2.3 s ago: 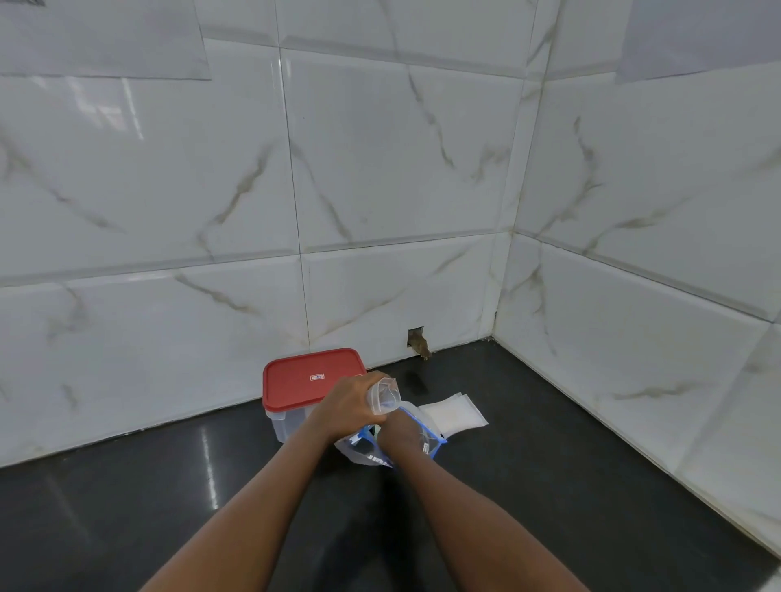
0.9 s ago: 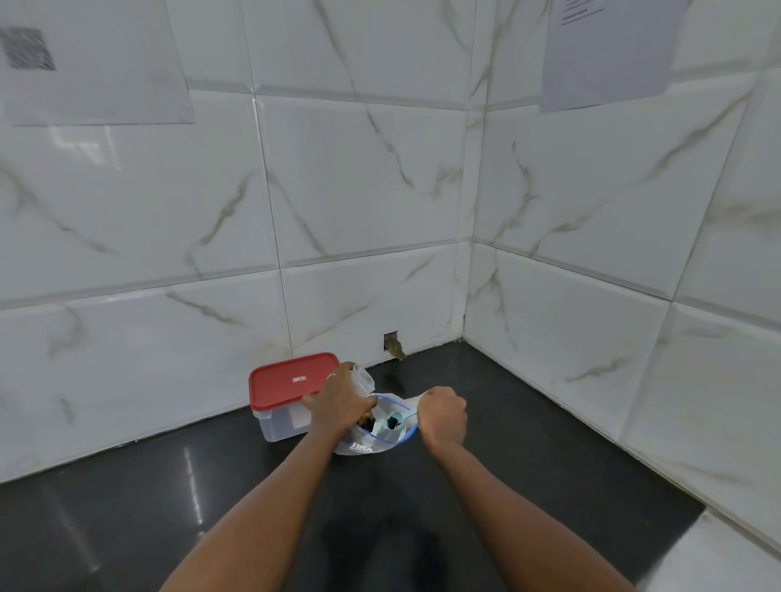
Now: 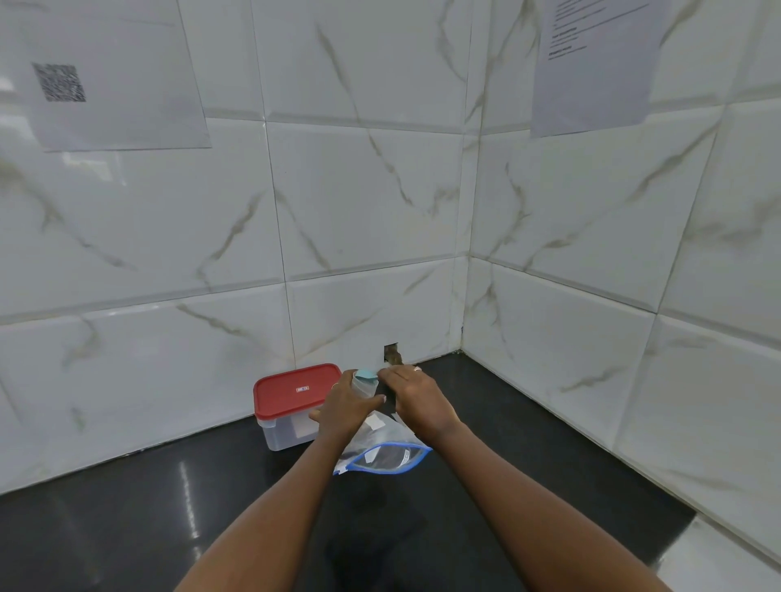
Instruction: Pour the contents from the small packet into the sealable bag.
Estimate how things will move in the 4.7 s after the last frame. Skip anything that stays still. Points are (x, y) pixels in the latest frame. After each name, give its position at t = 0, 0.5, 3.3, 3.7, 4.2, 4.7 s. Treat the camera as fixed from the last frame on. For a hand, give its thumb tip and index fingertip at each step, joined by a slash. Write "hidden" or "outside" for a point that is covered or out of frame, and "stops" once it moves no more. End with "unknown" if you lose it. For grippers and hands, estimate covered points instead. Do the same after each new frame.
large clear bag with blue zipper: (383, 448) (383, 448) (353, 436) (362, 433) (363, 426) (375, 433)
small light blue scoop: (371, 375) (409, 372) (341, 435) (360, 426) (384, 413) (372, 373)
small clear zip packet: (364, 386) (372, 398) (345, 397) (358, 390) (351, 379) (360, 388)
left hand: (384, 393)/(355, 370) (395, 416)/(372, 387) (357, 407)/(349, 383) (369, 399)/(355, 377) (371, 392)/(346, 369) (375, 410)/(359, 379)
right hand: (385, 407)/(378, 380) (442, 376)/(431, 373) (354, 422)/(348, 425) (360, 419)/(358, 419) (412, 396)/(408, 403) (397, 366)/(386, 362)

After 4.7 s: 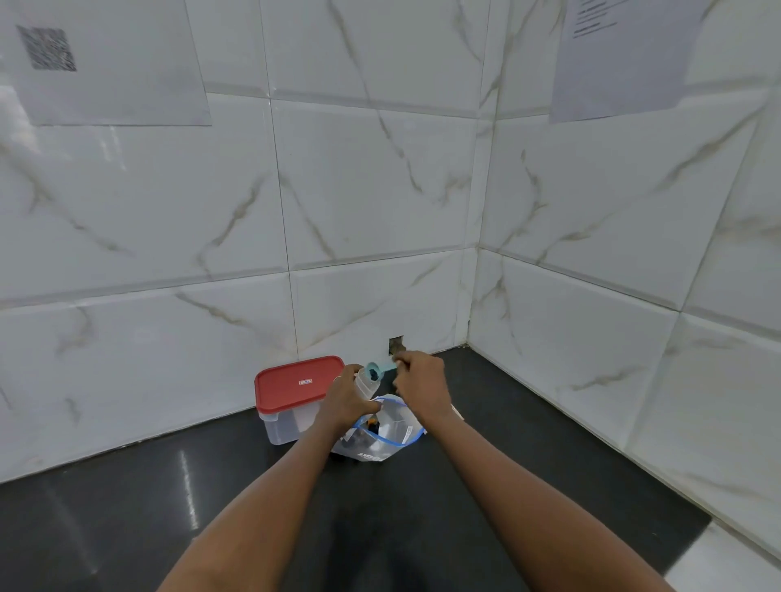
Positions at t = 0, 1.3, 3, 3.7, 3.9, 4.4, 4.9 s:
large clear bag with blue zipper: (382, 431) (375, 443) (370, 421) (367, 418) (367, 416) (372, 424) (395, 429)
small light blue scoop: (379, 369) (373, 437) (348, 433) (349, 427) (350, 425) (380, 414) (412, 402)
small clear zip packet: (366, 383) (361, 396) (351, 396) (354, 395) (355, 393) (365, 378) (372, 384)
left hand: (382, 407)/(365, 374) (375, 406)/(365, 386) (363, 411)/(358, 385) (360, 409)/(359, 381) (371, 407)/(361, 382) (380, 390)/(366, 369) (388, 397)/(370, 377)
right hand: (406, 362)/(395, 357) (395, 437)/(384, 431) (357, 422)/(354, 423) (356, 415)/(348, 421) (358, 423)/(353, 428) (381, 421)/(380, 420) (447, 387)/(437, 393)

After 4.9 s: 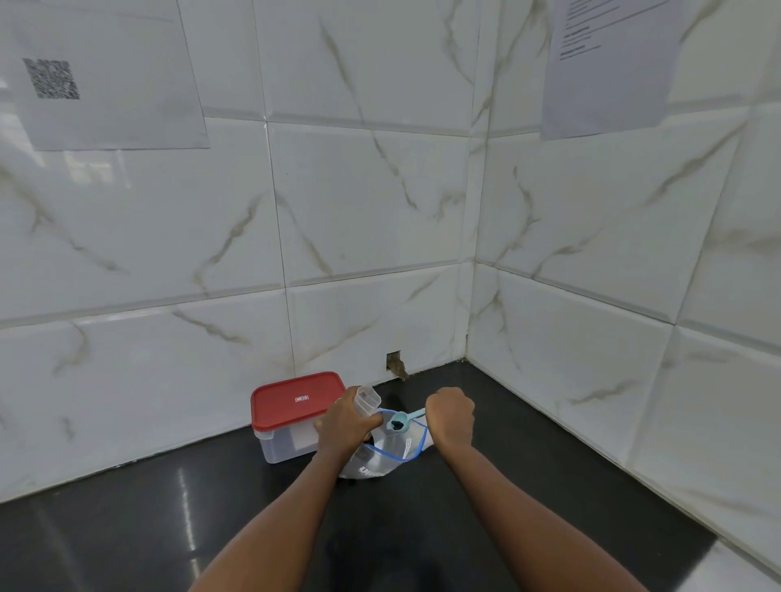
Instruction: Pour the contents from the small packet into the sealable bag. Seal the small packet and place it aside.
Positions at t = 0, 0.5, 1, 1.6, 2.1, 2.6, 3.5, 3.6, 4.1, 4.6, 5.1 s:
small light blue scoop: (405, 420) (372, 393) (370, 389) (406, 408) (391, 461) (408, 472) stops
small clear zip packet: (367, 400) (365, 405) (364, 401) (369, 404) (375, 421) (409, 396) (457, 401) (461, 401) (460, 413) (456, 416) (452, 418)
left hand: (383, 413)/(365, 393) (384, 413)/(362, 394) (382, 408)/(361, 389) (389, 415)/(369, 398) (393, 433)/(375, 412) (397, 340)/(402, 350) (436, 370)/(444, 377) (447, 372)/(455, 378) (461, 386)/(459, 389) (445, 384)/(441, 384) (434, 389)/(435, 391)
right hand: (442, 403)/(433, 410) (391, 401)/(381, 395) (391, 417)/(378, 406) (431, 397)/(423, 398) (403, 438)/(407, 444) (406, 379)/(413, 369) (474, 378)/(469, 379) (480, 376)/(474, 376) (469, 390)/(465, 390) (477, 398)/(475, 389) (477, 399)/(470, 397)

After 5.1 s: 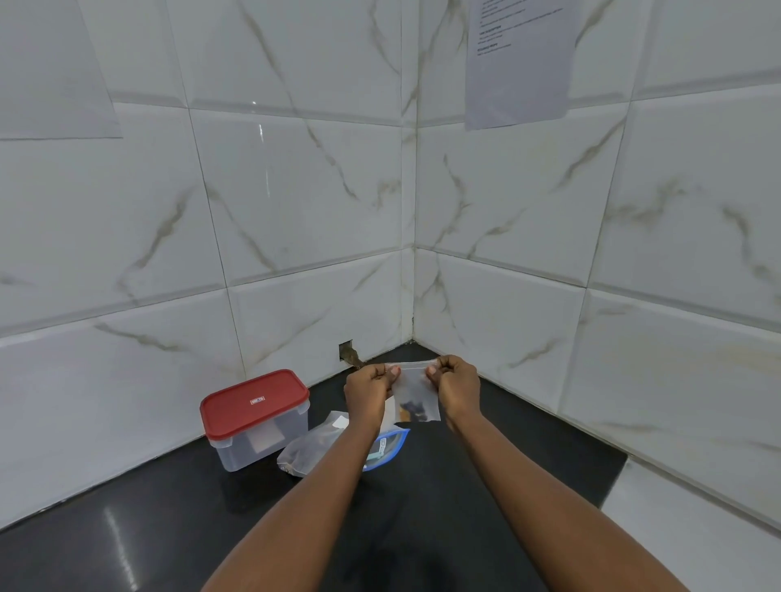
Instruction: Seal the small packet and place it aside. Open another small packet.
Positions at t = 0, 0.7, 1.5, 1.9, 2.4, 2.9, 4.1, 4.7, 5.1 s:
small clear zip packet: (416, 392) (408, 398) (451, 403) stops
small clear zip packet: hidden hidden hidden hidden (391, 410) (394, 361) (404, 409) (410, 399) (403, 382)
left hand: (395, 369)/(396, 371) (393, 375)/(394, 374) (436, 385)/(435, 393) (426, 383)/(421, 378) (394, 401)/(380, 391) (398, 358)/(399, 371) (407, 389)/(405, 405) (420, 376)/(404, 378) (421, 401)/(409, 359)
right hand: (434, 372)/(429, 371) (413, 375)/(410, 373) (453, 391)/(460, 394) (473, 387)/(469, 389) (419, 403)/(416, 402) (403, 377)/(404, 372) (420, 398)/(410, 392) (434, 378)/(415, 378) (406, 383)/(399, 378)

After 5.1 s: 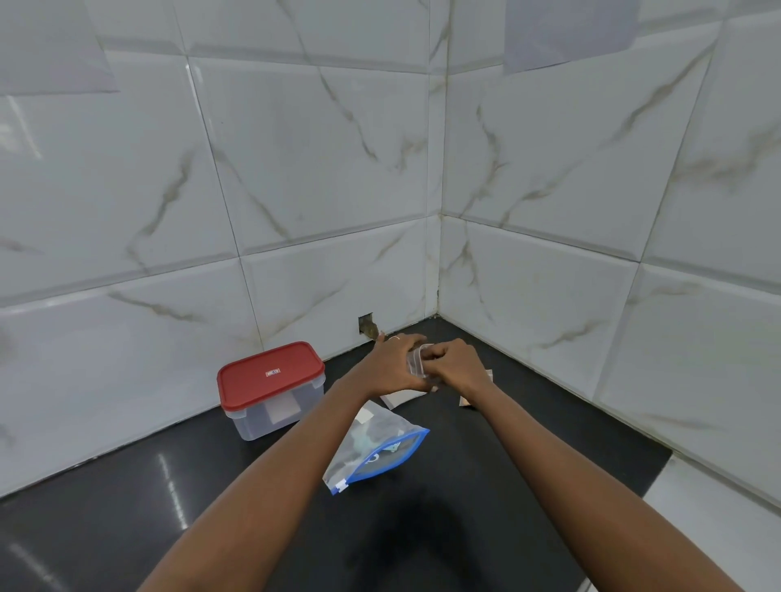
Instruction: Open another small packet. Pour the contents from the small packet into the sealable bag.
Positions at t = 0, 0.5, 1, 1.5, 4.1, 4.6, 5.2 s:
large clear bag with blue zipper: (371, 443) (371, 443) (356, 435) (348, 427) (381, 408) (388, 402) (398, 403)
small light blue scoop: (379, 453) (379, 453) (364, 431) hidden (373, 409) (404, 393) (430, 393)
small clear zip packet: (420, 363) (404, 399) (371, 396) (365, 372) (389, 359) (393, 352) (384, 360)
left hand: (438, 384)/(427, 338) (412, 435)/(403, 381) (374, 409)/(369, 381) (370, 391)/(369, 358) (396, 379)/(389, 339) (404, 370)/(388, 340) (402, 379)/(381, 359)
right hand: (423, 364)/(416, 358) (440, 389)/(430, 393) (389, 429)/(375, 428) (381, 425)/(370, 411) (388, 403)/(389, 395) (428, 376)/(424, 383) (455, 379)/(454, 382)

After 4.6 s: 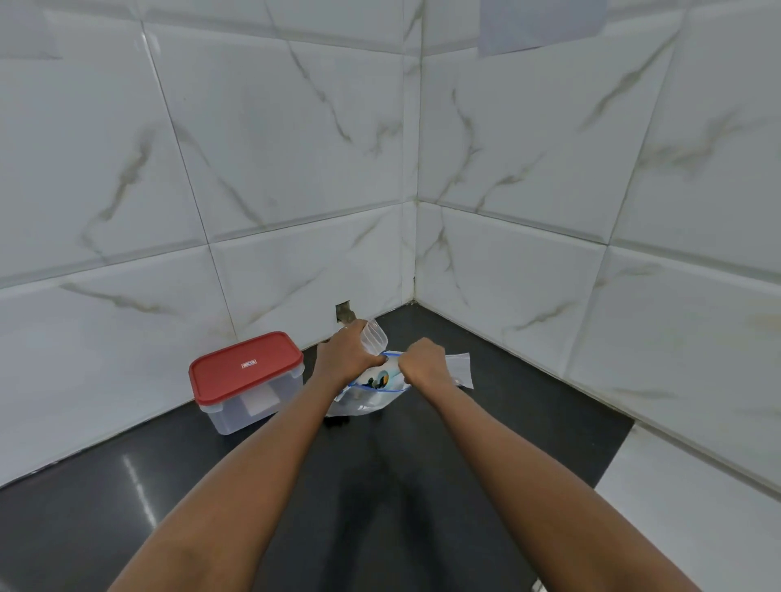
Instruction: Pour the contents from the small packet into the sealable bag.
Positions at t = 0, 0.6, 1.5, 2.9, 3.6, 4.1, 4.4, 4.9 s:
large clear bag with blue zipper: (370, 388) (379, 389) (385, 387) (370, 398) (366, 399) (367, 400) (360, 403) (362, 394)
small light blue scoop: (384, 378) (409, 379) (386, 337) hidden (361, 398) (344, 400) (357, 392) (379, 377)
small clear zip packet: (373, 338) (365, 346) (367, 351) (362, 354) (364, 355) (363, 357) (354, 358) (356, 340)
left hand: (386, 355)/(368, 326) (384, 364)/(362, 345) (392, 367)/(371, 344) (376, 368)/(364, 342) (375, 372)/(367, 340) (374, 373)/(367, 339) (368, 374)/(358, 342) (372, 356)/(354, 326)
right hand: (409, 361)/(405, 367) (435, 362)/(434, 365) (409, 320)/(395, 321) (378, 397)/(373, 387) (367, 386)/(366, 376) (352, 397)/(355, 385) (354, 393)/(355, 399) (382, 383)/(383, 384)

